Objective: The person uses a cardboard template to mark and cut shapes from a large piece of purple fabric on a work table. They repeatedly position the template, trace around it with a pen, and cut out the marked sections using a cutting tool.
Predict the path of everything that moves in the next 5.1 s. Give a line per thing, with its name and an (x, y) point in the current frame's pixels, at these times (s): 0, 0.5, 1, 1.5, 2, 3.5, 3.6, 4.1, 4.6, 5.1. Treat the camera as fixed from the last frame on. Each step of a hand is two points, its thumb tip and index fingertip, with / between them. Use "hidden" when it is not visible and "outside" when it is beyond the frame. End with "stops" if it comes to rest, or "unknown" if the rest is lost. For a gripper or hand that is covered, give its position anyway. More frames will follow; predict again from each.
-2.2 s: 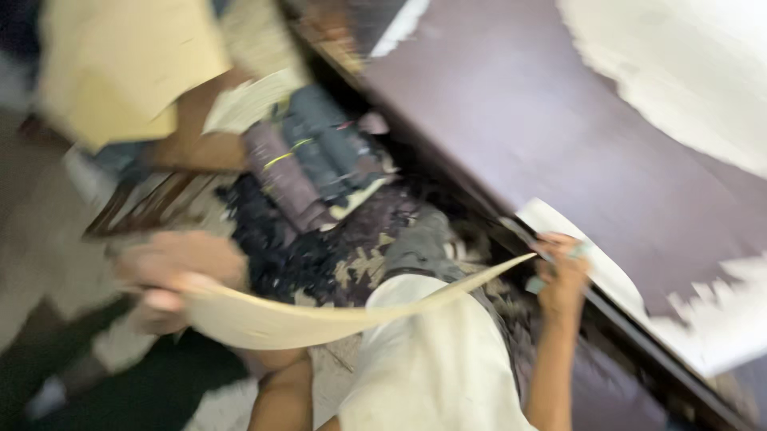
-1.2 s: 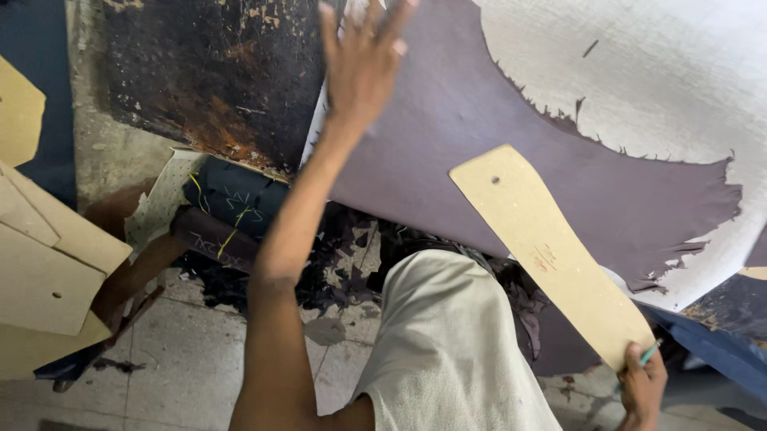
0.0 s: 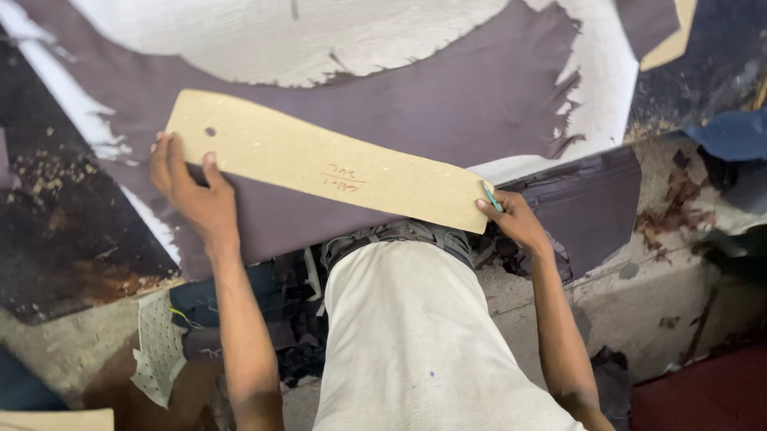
long cardboard template: (330, 165) (351, 140) (355, 153) (330, 132) (312, 131) (323, 128) (321, 125) (276, 121) (306, 123) (306, 123)
teal cutting knife: (493, 199) (513, 160) (514, 169) (501, 169) (492, 175) (489, 177) (492, 175) (382, 99) (150, 70) (297, 91)
left hand: (210, 158)/(174, 137) (199, 155)/(161, 139) (161, 148)/(126, 123) (192, 164)/(167, 144) (203, 167)/(158, 149) (207, 163)/(162, 148) (211, 161)/(164, 146) (283, 130)/(175, 112) (307, 128)/(224, 114) (301, 135)/(199, 116)
right hand: (479, 198)/(482, 207) (492, 162)/(496, 157) (501, 173)/(489, 160) (480, 164)/(484, 146) (465, 165)/(475, 148) (454, 172)/(471, 149) (455, 170)/(473, 150) (387, 109)/(386, 101) (163, 73)/(142, 57) (260, 110)/(225, 76)

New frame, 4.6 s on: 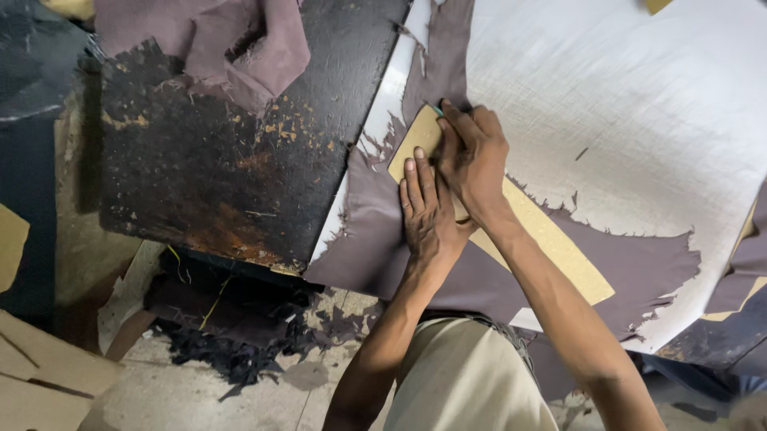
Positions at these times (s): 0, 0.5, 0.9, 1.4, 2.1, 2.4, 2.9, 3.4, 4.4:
teal cutting knife: (439, 113) (509, 196) (551, 245) (591, 292) (523, 331) (509, 285) (475, 167) (458, 91) (469, 274)
left hand: (482, 219)/(432, 164) (474, 220)/(420, 156) (448, 216)/(394, 147) (526, 291)/(574, 278) (519, 296)/(567, 283) (471, 225)/(471, 175) (471, 222)/(422, 153) (482, 230)/(441, 166) (448, 187)/(434, 141)
right hand: (446, 123)/(444, 102) (475, 191)/(481, 156) (578, 287)/(585, 269) (592, 307)/(599, 294) (525, 336)/(526, 329) (538, 343)/(537, 338) (488, 179)/(468, 163) (435, 159)/(403, 156) (463, 265)/(466, 260)

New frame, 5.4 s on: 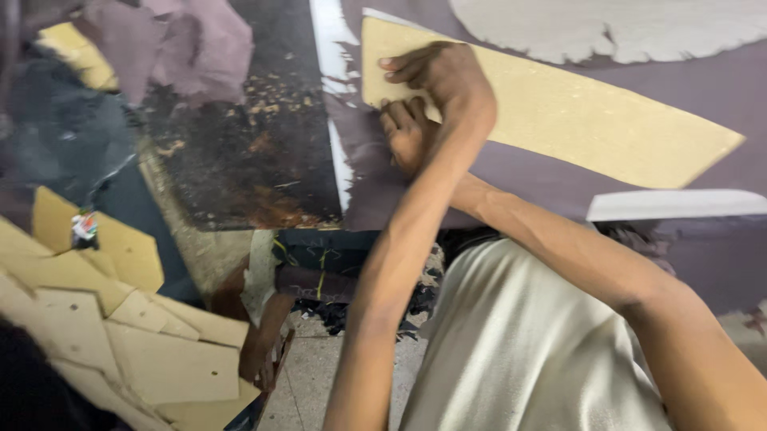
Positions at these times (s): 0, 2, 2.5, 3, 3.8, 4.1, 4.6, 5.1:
long cardboard template: (539, 110) (73, 409) (151, 384) stops
teal cutting knife: hidden hidden (762, 135) outside (622, 138) (714, 192) outside outside
long purple fabric panel: hidden hidden (606, 89) (598, 138) (517, 124) (614, 163) outside (719, 81)
left hand: (428, 77)/(402, 51) outside (268, 218)/(262, 208) (446, 122)/(433, 101) (454, 139)/(422, 96) (541, 140)/(569, 105) outside (640, 73)/(627, 59)

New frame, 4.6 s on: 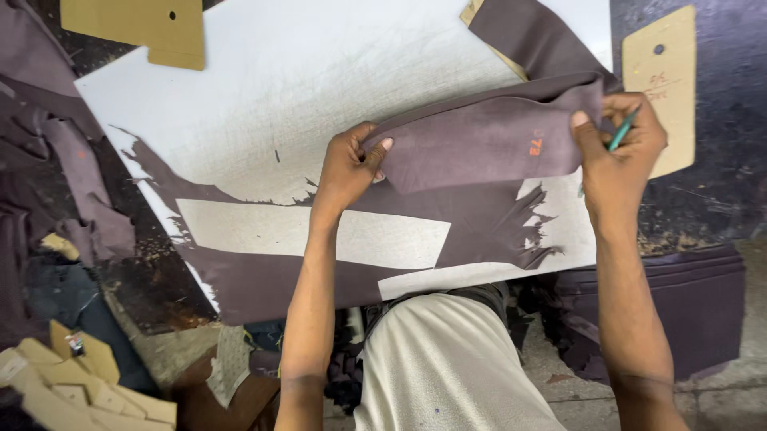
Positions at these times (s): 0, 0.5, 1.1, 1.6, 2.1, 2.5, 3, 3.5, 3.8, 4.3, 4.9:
large purple fabric sheet: (342, 281) (342, 281) (342, 281) (342, 281) (320, 274) (376, 272) (329, 281) (323, 285) (326, 283) (354, 281) (351, 277)
teal cutting knife: (621, 132) (476, 177) (378, 235) (240, 232) (360, 244) (470, 255) (543, 244) (498, 160) (501, 193) (608, 166) (728, 132)
long purple fabric panel: (491, 138) (406, 195) (189, 185) hidden hidden hidden hidden hidden hidden hidden hidden
small cardboard template: (660, 86) (660, 86) (660, 86) (660, 86) (660, 86) (660, 86) (660, 86) (660, 86) (660, 86) (660, 86) (683, 96)
left hand: (388, 146)/(385, 136) (351, 201)/(350, 190) (174, 221)/(174, 201) (217, 235)/(178, 233) (219, 233)/(190, 229) (354, 196)/(344, 182) (430, 168)/(421, 168) (357, 242)/(353, 253) (372, 261)/(363, 260) (526, 238)/(498, 180) (485, 232)/(485, 214)
right hand: (573, 122)/(589, 120) (446, 178)/(458, 171) (359, 241)/(366, 222) (254, 237)/(242, 227) (294, 247)/(273, 230) (472, 264)/(476, 256) (524, 236)/(537, 248) (473, 164)/(488, 177) (476, 192)/(494, 210) (592, 147)/(594, 149) (674, 139)/(717, 121)

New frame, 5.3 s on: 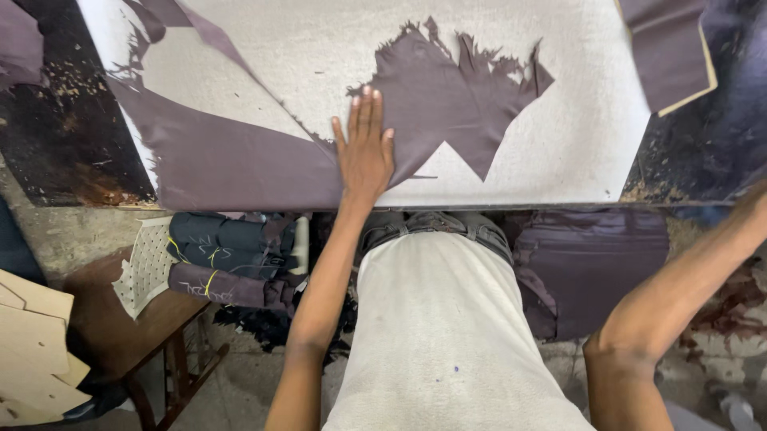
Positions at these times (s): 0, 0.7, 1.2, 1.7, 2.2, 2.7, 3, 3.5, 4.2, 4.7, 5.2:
teal cutting knife: (653, 114) (510, 146) (522, 140) (475, 93) (548, 98) (513, 110) (459, 119) (370, 135) (388, 160) (457, 157) (513, 144)
small cardboard template: (627, 66) (443, 108) (438, 109) (445, 108) (445, 108) (445, 108) (445, 108) (445, 108) (445, 108) (445, 108) (476, 106)
left hand: (393, 128)/(379, 92) (378, 140)/(381, 121) (392, 146)/(398, 123) (459, 182)/(449, 134) (442, 174)/(448, 119) (442, 165)/(474, 111) (438, 155)/(476, 115) (399, 117)/(477, 113) (444, 111)/(495, 108) (458, 99)/(499, 99) (422, 139)/(445, 91)
right hand: (714, 130)/(743, 123) (492, 139)/(508, 122) (499, 140)/(513, 122) (418, 111)/(403, 82) (562, 115)/(549, 92) (513, 113)/(519, 99) (486, 194)/(495, 178) (372, 137)/(380, 118) (393, 183)/(390, 159) (414, 173)/(395, 148) (533, 165)/(520, 140)

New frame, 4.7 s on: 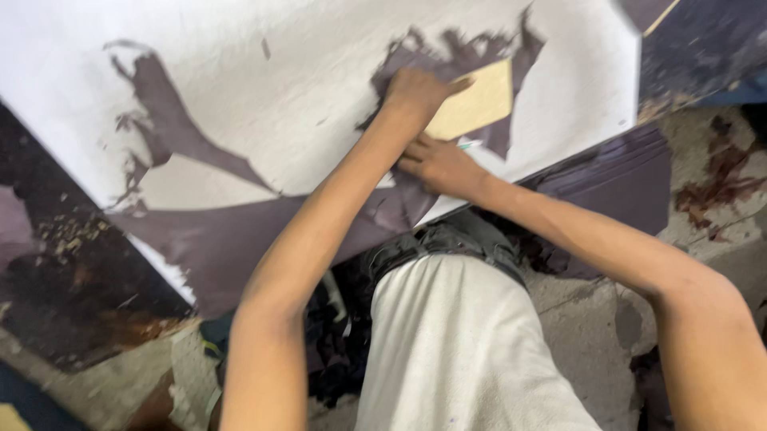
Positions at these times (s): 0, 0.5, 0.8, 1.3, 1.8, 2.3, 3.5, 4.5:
large purple fabric sheet: (366, 215) (366, 215) (366, 215) (366, 215) (335, 209) (323, 219) (282, 201) (290, 228)
teal cutting knife: (465, 145) (507, 112) (533, 94) (545, 44) (466, 83) (494, 138) (171, 13) (407, 191)
small cardboard template: (465, 105) (487, 91) (533, 109) outside hidden hidden hidden hidden
small purple fabric panel: hidden hidden (470, 107) (435, 24) hidden hidden hidden hidden
left hand: (441, 92)/(479, 76) (425, 141)/(431, 89) (438, 143)/(448, 114) (395, 69)/(401, 52) (373, 190)/(351, 182) (439, 175)/(427, 143) (306, 296)/(294, 288) (199, 188)/(170, 182)
right hand: (429, 176)/(403, 161) (532, 123)/(512, 105) (539, 102)/(531, 93) (515, 27)/(518, 35) (464, 106)/(469, 69) (484, 147)/(489, 135) (205, 78)/(175, 90) (393, 205)/(404, 190)

